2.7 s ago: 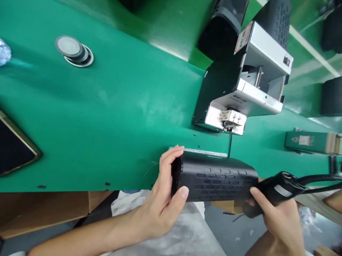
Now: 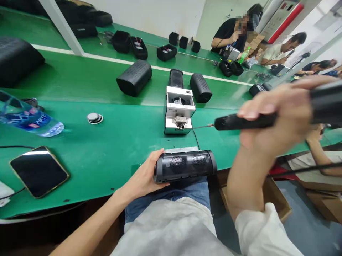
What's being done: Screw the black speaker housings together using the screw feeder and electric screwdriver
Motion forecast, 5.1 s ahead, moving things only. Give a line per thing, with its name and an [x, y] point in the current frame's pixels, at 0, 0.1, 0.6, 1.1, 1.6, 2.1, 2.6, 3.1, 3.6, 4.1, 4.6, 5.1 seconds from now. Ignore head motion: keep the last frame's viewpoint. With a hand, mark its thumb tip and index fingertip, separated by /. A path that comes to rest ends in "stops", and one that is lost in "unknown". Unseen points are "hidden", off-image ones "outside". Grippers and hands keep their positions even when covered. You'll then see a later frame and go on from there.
black corded electric screwdriver: [286, 114] [272, 81] [230, 62] [188, 99] [163, 108] [170, 109] [235, 61] [223, 59] [223, 72] [213, 95] [196, 106] [190, 116]
right hand: [328, 76]/[304, 72] [271, 46]/[246, 76] [201, 59]/[196, 69] [168, 59]/[188, 72] [127, 111]/[146, 116] [127, 119]/[152, 123] [183, 65]/[199, 57] [197, 45]/[201, 72] [191, 70]/[202, 80] [204, 52]/[221, 92] [163, 115]/[176, 114] [164, 125]/[173, 123]

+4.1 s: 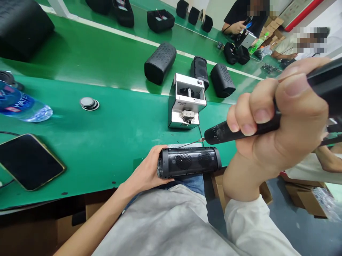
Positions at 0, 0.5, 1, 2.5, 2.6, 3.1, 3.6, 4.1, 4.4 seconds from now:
black corded electric screwdriver: [281, 110] [240, 117] [229, 130] [317, 112] [318, 113] [282, 125] [280, 128] [309, 57] [262, 63]

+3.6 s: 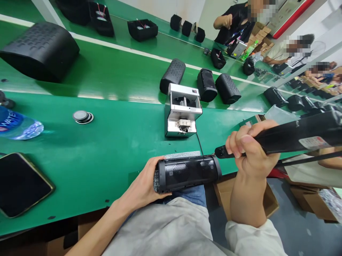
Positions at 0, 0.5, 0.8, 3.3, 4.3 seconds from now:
black corded electric screwdriver: [278, 139] [297, 72] [252, 76] [256, 146] [244, 80]
left hand: [170, 190]/[166, 158] [170, 189]/[166, 158] [170, 190]/[166, 159] [174, 198]/[168, 159] [170, 189]/[166, 157]
right hand: [237, 134]/[250, 137] [260, 45]/[256, 79] [228, 54]/[229, 82] [252, 135]/[266, 137] [214, 71]/[220, 88]

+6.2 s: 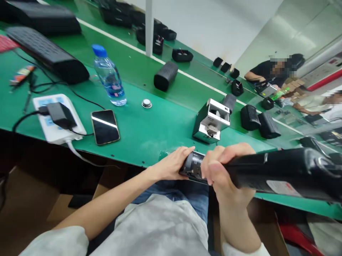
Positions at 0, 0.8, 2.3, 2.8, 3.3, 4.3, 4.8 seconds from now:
black speaker housing with grille: [199, 167] [207, 169] [205, 167] [192, 162] [197, 167] [205, 167] [204, 167]
black corded electric screwdriver: [265, 172] hidden [306, 196] [260, 182] [272, 155] [298, 99] [295, 95]
left hand: [188, 177]/[194, 147] [186, 177]/[195, 147] [187, 177]/[195, 146] [183, 168]/[188, 145] [184, 170]/[190, 148] [184, 175]/[193, 148] [184, 175]/[193, 147]

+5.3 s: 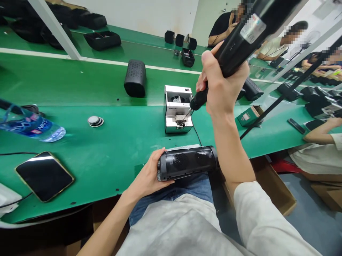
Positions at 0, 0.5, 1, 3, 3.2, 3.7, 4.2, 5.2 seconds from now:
black corded electric screwdriver: [238, 46] [268, 45] [224, 58] [285, 191] [259, 172] [240, 161] [246, 97] [201, 54]
right hand: [201, 41]/[207, 64] [254, 27]/[262, 28] [190, 55]/[198, 75] [272, 172]/[295, 174] [234, 170]/[253, 171] [220, 168]/[237, 165] [259, 72]/[249, 82] [167, 54]/[187, 66]

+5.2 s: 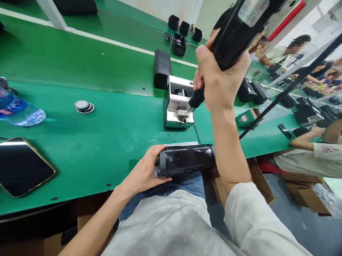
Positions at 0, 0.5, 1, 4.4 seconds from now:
black corded electric screwdriver: [232, 39] [299, 90] outside hidden
right hand: [193, 31]/[208, 53] [278, 61]/[295, 77] outside unknown

